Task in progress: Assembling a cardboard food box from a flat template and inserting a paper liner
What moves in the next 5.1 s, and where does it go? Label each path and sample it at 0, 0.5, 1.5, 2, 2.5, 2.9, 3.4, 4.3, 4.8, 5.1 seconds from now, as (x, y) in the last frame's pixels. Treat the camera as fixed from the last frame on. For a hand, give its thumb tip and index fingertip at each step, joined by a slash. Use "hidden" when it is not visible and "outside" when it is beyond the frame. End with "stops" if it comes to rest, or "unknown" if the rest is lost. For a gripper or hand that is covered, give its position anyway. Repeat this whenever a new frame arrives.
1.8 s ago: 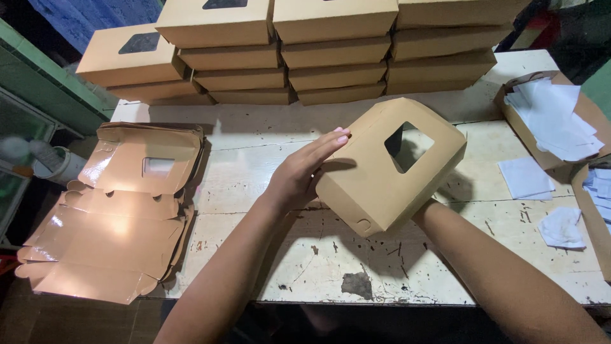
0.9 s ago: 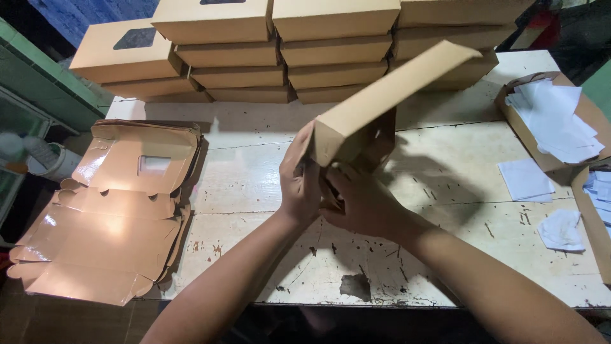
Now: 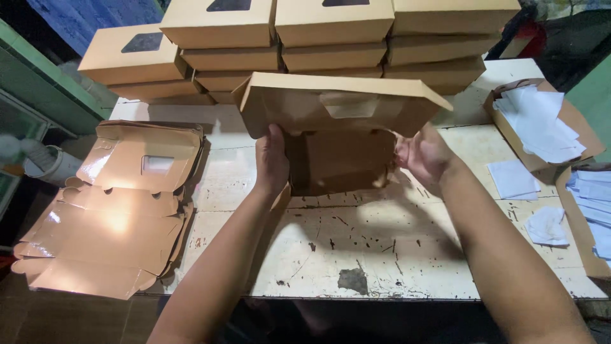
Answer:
brown cardboard box with window: (339, 134) (321, 144) (313, 116) (312, 120) (309, 118) (314, 114) (324, 120) (295, 147) stops
left hand: (271, 125)/(290, 132) (280, 122)/(212, 110) (338, 178)/(332, 173) (340, 176)/(334, 175) (341, 174)/(334, 173) (343, 176)/(337, 178) (347, 179)/(338, 182) (336, 168)/(329, 164) (341, 166)/(339, 167) (345, 166)/(343, 168)
right hand: (415, 113)/(401, 125) (380, 150)/(371, 139) (347, 165)/(344, 156) (345, 167)/(351, 157) (343, 165)/(346, 157) (349, 162)/(349, 154) (360, 164)/(354, 135) (357, 162)/(362, 159) stops

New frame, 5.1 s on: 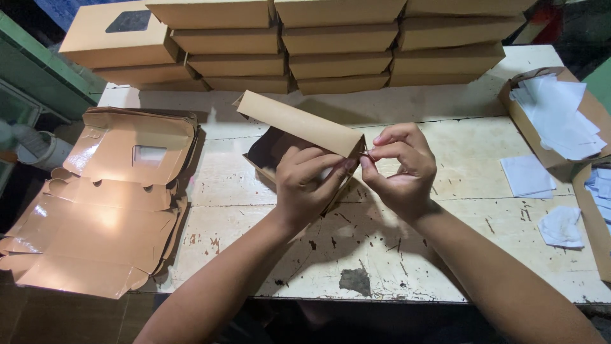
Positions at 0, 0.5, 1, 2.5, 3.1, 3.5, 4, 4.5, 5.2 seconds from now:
brown cardboard box with window: (298, 139) (294, 141) (302, 153) (404, 141) (402, 138) (405, 140) (406, 141) (411, 143) (386, 137)
left hand: (350, 161)/(348, 164) (350, 160)/(348, 161) (349, 178)/(358, 160) (342, 152)/(338, 147) (345, 155)/(341, 150) (344, 155)/(341, 151) (349, 160)/(345, 153) (351, 159)/(353, 153) (324, 138)/(332, 130)
right hand: (360, 155)/(371, 154) (354, 154)/(360, 154) (357, 158)/(368, 152) (356, 160)/(371, 170) (359, 157)/(359, 157) (364, 161)/(357, 161) (358, 157)/(354, 157) (343, 163)/(348, 156) (457, 123)/(438, 145)

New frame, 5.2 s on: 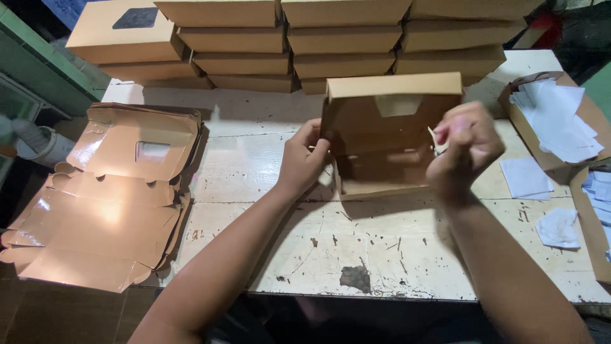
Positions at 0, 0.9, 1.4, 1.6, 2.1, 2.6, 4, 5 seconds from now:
brown cardboard box with window: (390, 136) (371, 141) (368, 145) (362, 143) (349, 160) (346, 159) (364, 149) (360, 150)
white paper liner sheet: hidden hidden hidden hidden (566, 108) (553, 103) (399, 141) (360, 178)
left hand: (328, 136)/(336, 128) (323, 144)/(325, 135) (316, 151)/(320, 140) (316, 145)/(317, 138) (316, 152)/(319, 149) (315, 153)/(317, 144) (323, 149)/(320, 143) (336, 157)/(331, 146)
right hand: (460, 121)/(440, 144) (392, 150)/(397, 132) (373, 143)/(378, 139) (383, 149)/(387, 139) (569, 76)/(569, 81) (526, 119)/(544, 128) (399, 170)/(403, 169) (368, 213)/(368, 171)

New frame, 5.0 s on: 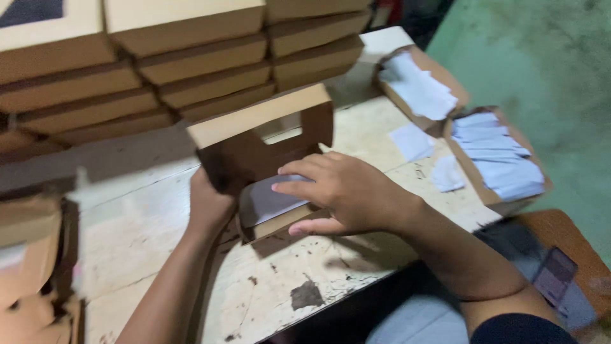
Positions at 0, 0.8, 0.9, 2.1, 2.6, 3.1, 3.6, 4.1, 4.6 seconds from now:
brown cardboard box with window: (267, 162) (247, 164) (247, 163) (272, 151) (271, 147) (260, 154) (268, 150) (271, 153) (284, 142)
white paper liner sheet: (272, 199) (271, 196) (271, 196) (251, 202) (272, 191) (255, 177) hidden hidden hidden
folded white paper packet: hidden (485, 150) (484, 151) (260, 190) (274, 182) hidden hidden hidden hidden
left hand: (246, 178)/(237, 168) (234, 173)/(227, 169) (233, 174)/(227, 168) (240, 172)/(236, 171) (217, 159)/(207, 139) (210, 155)/(197, 133) (253, 190)/(199, 120) (264, 197)/(210, 124) (247, 184)/(213, 126)
right hand: (291, 233)/(277, 189) (484, 161)/(481, 152) (488, 156)/(483, 155) (270, 204)/(286, 199) (320, 158)/(336, 154) (323, 171)/(295, 112) (311, 169)/(289, 114) (283, 186)/(246, 157) (291, 177)/(265, 133)

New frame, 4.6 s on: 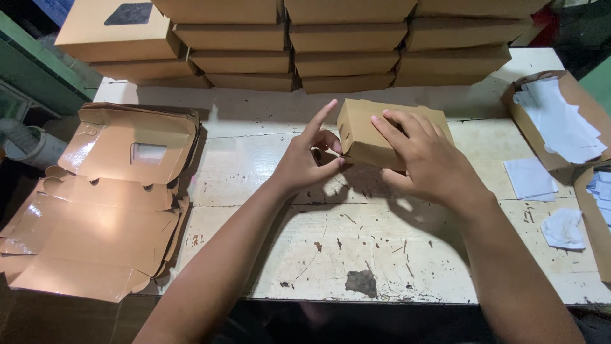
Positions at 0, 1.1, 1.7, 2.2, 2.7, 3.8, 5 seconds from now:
brown cardboard box with window: (391, 136) (394, 139) (383, 143) (362, 153) (349, 161) outside outside
left hand: (342, 163)/(333, 101) (337, 160)/(336, 106) (347, 150)/(344, 111) (336, 148)/(337, 118) (319, 139)/(326, 125) (331, 136)/(340, 131) (329, 141)/(329, 144)
right hand: (384, 171)/(375, 122) (369, 181)/(364, 131) (381, 152)/(385, 118) (389, 131)/(399, 115) (366, 204)/(355, 139) (82, 33)/outside (128, 35)/outside

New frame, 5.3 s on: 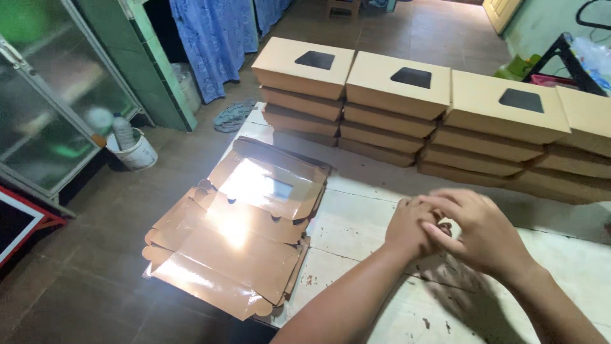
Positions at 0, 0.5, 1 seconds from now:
left hand: (444, 232)/(441, 223) (451, 248)/(457, 224) (454, 248)/(455, 229)
right hand: (427, 227)/(423, 200) (491, 279)/(492, 259) (540, 297)/(535, 264)

